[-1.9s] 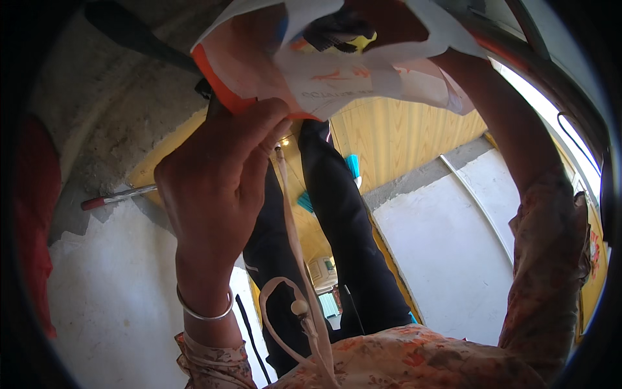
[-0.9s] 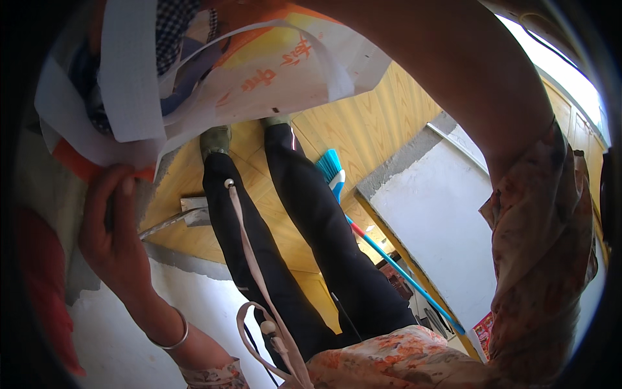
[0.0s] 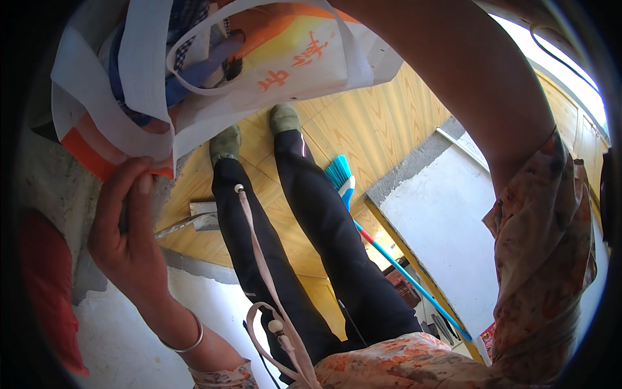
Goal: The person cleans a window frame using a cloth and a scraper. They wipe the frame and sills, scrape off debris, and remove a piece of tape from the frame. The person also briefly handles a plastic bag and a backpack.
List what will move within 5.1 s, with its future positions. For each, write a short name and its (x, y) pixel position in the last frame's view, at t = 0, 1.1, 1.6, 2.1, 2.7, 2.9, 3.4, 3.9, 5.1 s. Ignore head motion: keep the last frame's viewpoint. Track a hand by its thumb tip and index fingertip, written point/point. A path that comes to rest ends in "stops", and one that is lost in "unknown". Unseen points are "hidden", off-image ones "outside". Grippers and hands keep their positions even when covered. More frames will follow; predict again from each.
white and orange shopping bag: (214, 78) (223, 97) (225, 84) (207, 73) (224, 47) (222, 40) (177, 7) (354, 43) (354, 43)
olive green sling backpack: (94, 21) (94, 21) (94, 21) (94, 21) (94, 21) (94, 21) (94, 21) (109, 11) hidden
gray cleaning cloth: hidden hidden hidden hidden (179, 203) (144, 251) hidden (114, 239) hidden
left hand: (143, 185)/(143, 164) (155, 177)/(157, 159) (165, 168)/(165, 156) (167, 187)/(164, 170) (182, 223)/(170, 193) (188, 306)/(177, 282) outside (157, 313)/(155, 292) unknown
right hand: (178, 11)/(176, 16) (222, 38)/(223, 31) (248, 23)/(249, 13) (290, 58)/(267, 62) (287, 72)/(273, 47) (275, 96)/(251, 69) (183, 67)/(165, 67) unknown

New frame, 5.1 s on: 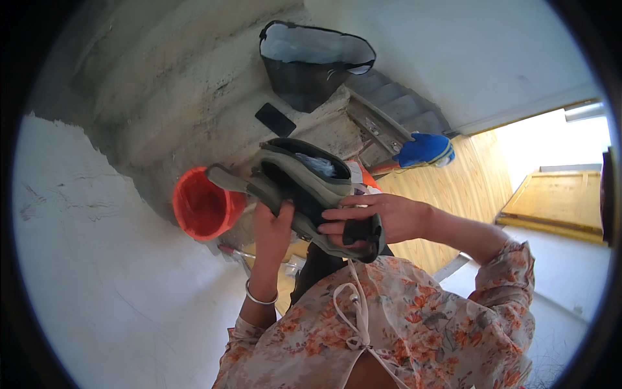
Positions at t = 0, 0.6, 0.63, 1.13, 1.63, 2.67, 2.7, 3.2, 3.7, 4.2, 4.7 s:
olive green sling backpack: (306, 199) (334, 230) (336, 229) (355, 211) (349, 205) (329, 154) (326, 152) (375, 175) hidden hidden hidden
metal spoon: hidden hidden hidden hidden hidden (436, 208) (431, 218) (414, 311) outside outside outside
gray cleaning cloth: hidden hidden hidden hidden hidden (321, 184) (318, 184) (362, 236) (409, 359) outside outside
left hand: (289, 200)/(284, 187) (299, 233)/(300, 214) (303, 234)/(304, 213) (321, 208)/(322, 190) (327, 198)/(329, 186) (307, 156)/(310, 160) (309, 156)/(312, 161) (369, 237)/(377, 232) (403, 358)/(408, 356) (390, 388)/(382, 387) outside
right hand: (354, 240)/(334, 231) (351, 243)/(349, 233) (347, 243)/(346, 235) (347, 220)/(343, 199) (363, 207)/(363, 200) (427, 211)/(424, 211) (427, 218)/(424, 218) (417, 313)/(411, 307) outside outside outside

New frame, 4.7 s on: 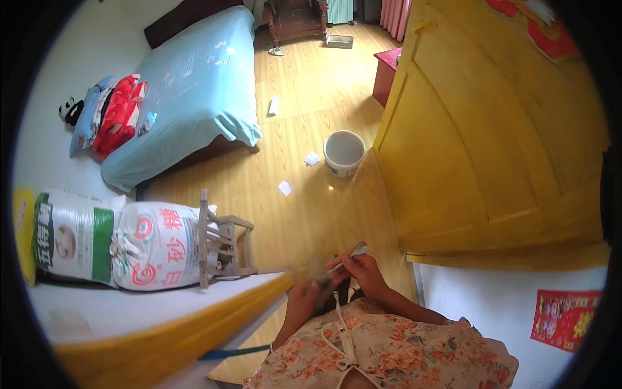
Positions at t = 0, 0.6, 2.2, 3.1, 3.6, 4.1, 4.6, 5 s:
metal spoon: (346, 260) (271, 83) hidden hidden hidden hidden outside outside
gray cleaning cloth: (313, 274) (263, 108) outside outside outside outside stops
left hand: (313, 285)/(317, 283) (247, 101)/(250, 104) outside outside stops
right hand: (344, 258)/(333, 265) (286, 72)/(283, 79) outside outside outside outside outside outside

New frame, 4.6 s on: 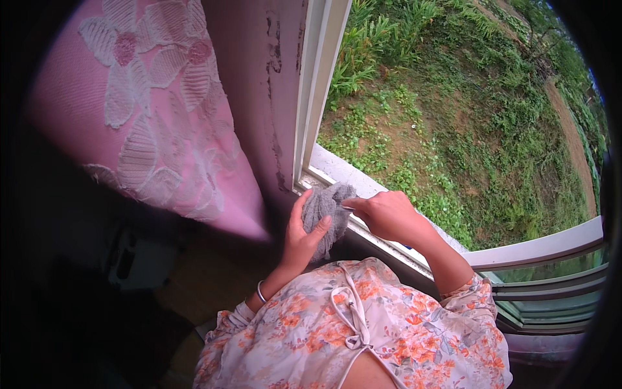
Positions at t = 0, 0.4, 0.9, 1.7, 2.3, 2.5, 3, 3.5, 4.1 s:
metal spoon: (350, 208) (368, 195) (339, 206) (308, 181) (311, 181) (305, 178) (306, 181) (304, 180) hidden
gray cleaning cloth: (328, 214) (328, 235) (332, 232) (331, 227) (329, 224) (327, 225) (327, 230) (329, 234) (330, 236)
left hand: (330, 217)/(317, 194) (335, 226)/(338, 221) (329, 196)/(338, 195) (323, 199)/(324, 203) (319, 200)/(322, 203) (316, 201)/(319, 204) (316, 202)/(318, 204) (319, 202)/(318, 203) (321, 205)/(317, 205)
right hand: (361, 216)/(354, 210) (362, 195)/(358, 189) (356, 215)/(342, 203) (332, 201)/(319, 185) (336, 187)/(316, 179) (331, 188)/(311, 180) (326, 198)/(320, 187) (321, 196)/(320, 188) (316, 201)/(323, 199)

